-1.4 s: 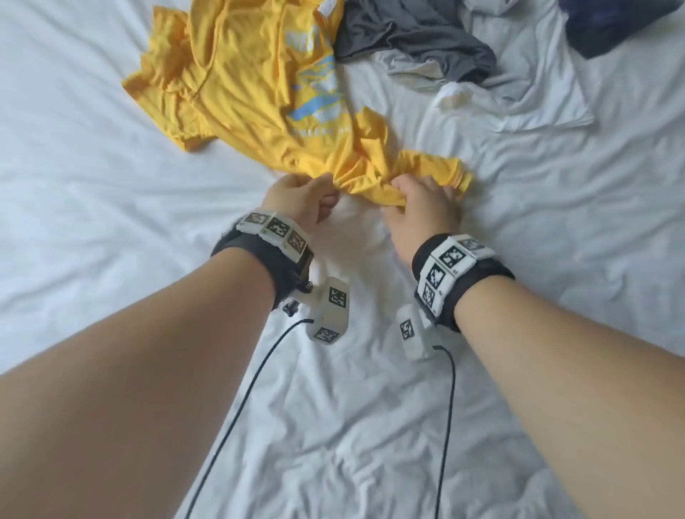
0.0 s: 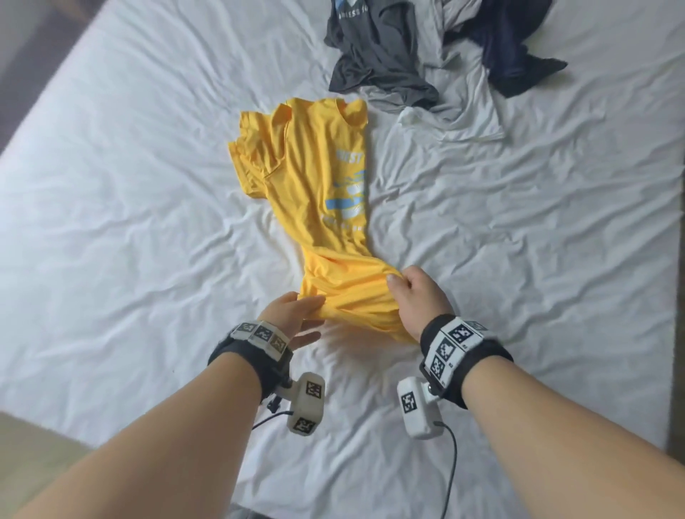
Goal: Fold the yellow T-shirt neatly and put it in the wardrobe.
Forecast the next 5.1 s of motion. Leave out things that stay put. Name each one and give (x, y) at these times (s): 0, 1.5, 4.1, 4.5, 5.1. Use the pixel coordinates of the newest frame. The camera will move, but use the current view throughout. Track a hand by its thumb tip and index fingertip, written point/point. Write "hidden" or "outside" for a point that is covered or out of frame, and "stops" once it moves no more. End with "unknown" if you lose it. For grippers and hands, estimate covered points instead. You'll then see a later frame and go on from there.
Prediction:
yellow T-shirt: (323, 214) (288, 249) (359, 311) (357, 317) (420, 181)
left hand: (324, 300)/(315, 302) (182, 349)/(171, 346) (227, 396)/(219, 410) (217, 427)/(203, 431) outside
right hand: (390, 275)/(401, 290) (321, 316)/(318, 319) (468, 417)/(475, 411) (480, 437)/(475, 436) outside

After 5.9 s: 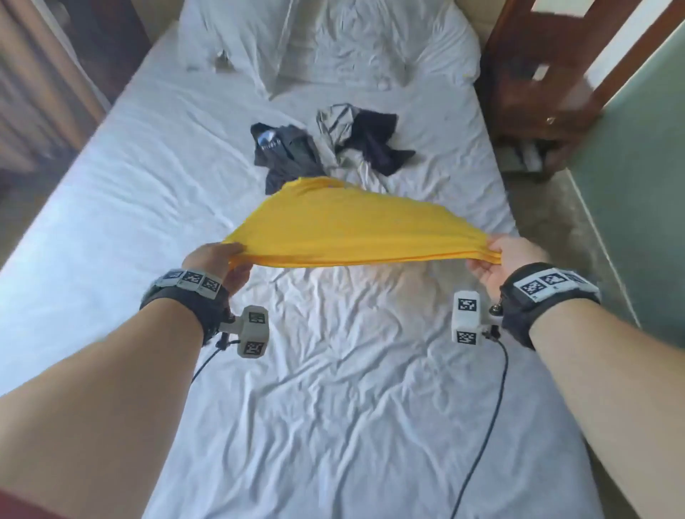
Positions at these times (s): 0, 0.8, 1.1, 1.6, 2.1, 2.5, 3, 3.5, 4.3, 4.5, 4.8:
yellow T-shirt: (353, 225) (350, 306) (345, 358) (340, 405) (336, 425) (336, 425) (356, 370) (380, 373) (365, 368) (365, 372) (358, 370)
left hand: (244, 256)/(241, 257) (247, 376)/(244, 379) (221, 446)/(218, 455) outside outside (284, 402)/(287, 394) (384, 321)/(377, 300) (420, 315)/(402, 276) (390, 269)/(386, 289) (386, 291)/(374, 295) (362, 292)/(358, 294)
right hand: (488, 258)/(483, 244) (448, 391)/(441, 388) (462, 444)/(451, 444) (473, 502)/(458, 497) outside/(456, 518) (468, 416)/(471, 407) (403, 293)/(416, 293) (455, 302)/(458, 292) (400, 292)/(399, 279) (395, 309)/(390, 302) (395, 317)/(402, 284)

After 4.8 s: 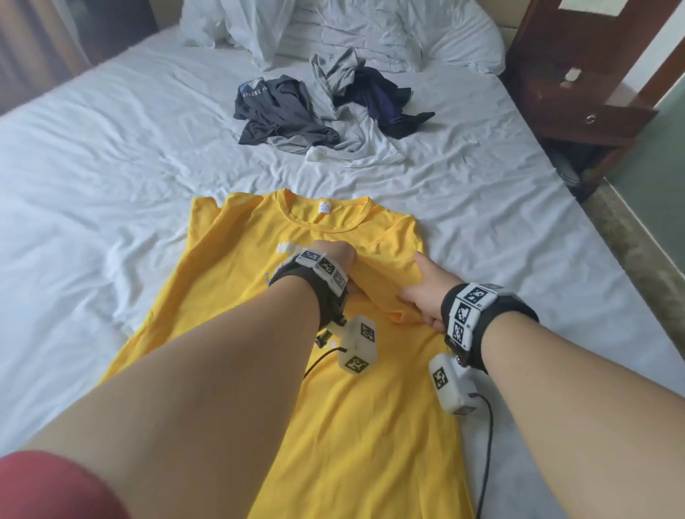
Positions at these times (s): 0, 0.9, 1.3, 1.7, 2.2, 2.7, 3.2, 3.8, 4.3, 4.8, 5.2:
yellow T-shirt: (337, 380) (268, 370) (258, 365) (274, 368) (274, 360) (280, 352) (295, 367) (310, 364) stops
left hand: (352, 255)/(346, 259) (208, 211)/(197, 213) (129, 227)/(112, 234) (109, 216)/(108, 233) (115, 243)/(111, 228) (196, 186)/(198, 214) (206, 275)/(186, 289) (213, 269)/(191, 281) (208, 268)/(178, 285) (157, 254)/(165, 264) (153, 270)/(149, 291)
right hand: (403, 292)/(416, 245) (218, 250)/(243, 216) (173, 285)/(205, 227) (157, 274)/(208, 227) (147, 282)/(192, 216) (234, 209)/(263, 206) (209, 278)/(238, 238) (216, 299)/(255, 238) (197, 290)/(250, 237) (187, 306)/(251, 244) (240, 246)/(292, 248)

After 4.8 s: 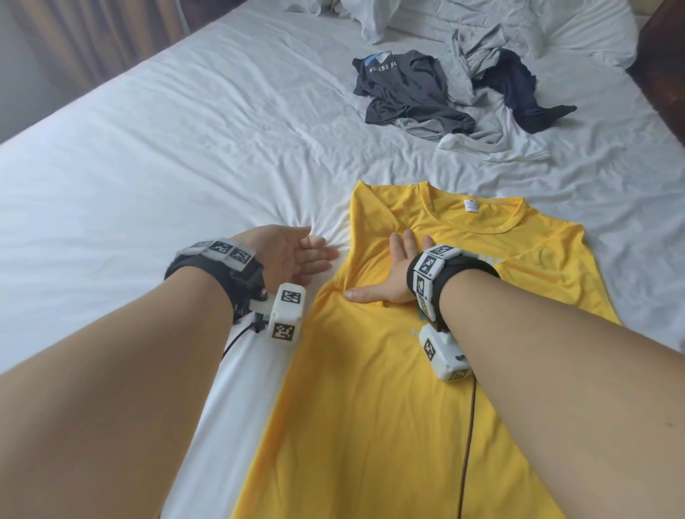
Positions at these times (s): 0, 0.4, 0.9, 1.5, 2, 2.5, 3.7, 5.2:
yellow T-shirt: (417, 364) (417, 364) (417, 364) (434, 368) (481, 441) outside (431, 451) (475, 413)
left hand: (312, 235)/(323, 248) (330, 255)/(319, 276) (293, 476)/(248, 463) outside outside unknown
right hand: (345, 296)/(395, 235) (468, 246)/(486, 250) outside outside unknown

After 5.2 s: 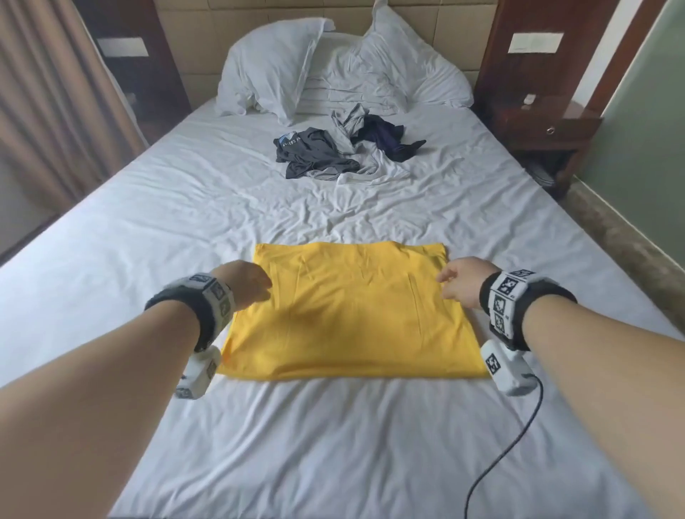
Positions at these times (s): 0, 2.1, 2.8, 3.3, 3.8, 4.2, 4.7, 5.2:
yellow T-shirt: (353, 310) (351, 294) (387, 297) (385, 383) (384, 392) (380, 371) (370, 335) (379, 325)
left hand: (267, 298)/(263, 289) (249, 339)/(250, 336) (180, 202)/(180, 192) (252, 302)/(260, 293) (292, 293)/(282, 284) (290, 271)/(275, 276) (276, 242)/(263, 260) (300, 232)/(309, 246)
right hand: (444, 298)/(436, 286) (451, 317)/(445, 316) (570, 200)/(573, 220) (496, 289)/(507, 302) (469, 292)/(487, 295) (481, 274)/(488, 284) (458, 242)/(471, 252) (478, 324)/(486, 335)

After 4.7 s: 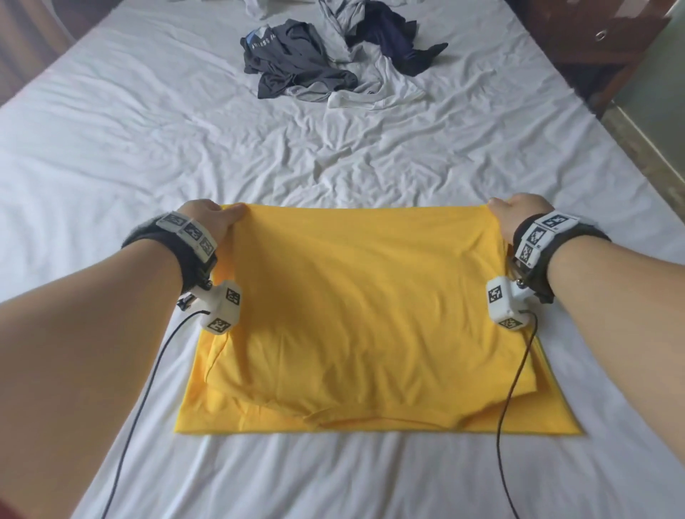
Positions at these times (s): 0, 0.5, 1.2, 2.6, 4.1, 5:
yellow T-shirt: (369, 316) (383, 316) (367, 309) (369, 312) (283, 320) (292, 316)
left hand: (241, 198)/(227, 223) (268, 194)/(285, 213) (368, 266)/(372, 251) (360, 273)/(365, 274) (185, 276)/(186, 299) (225, 215)/(223, 196)
right hand: (492, 199)/(505, 212) (516, 320)/(525, 336) (494, 345)/(515, 343) (493, 351)/(508, 344) (301, 256)/(298, 266) (338, 198)/(337, 199)

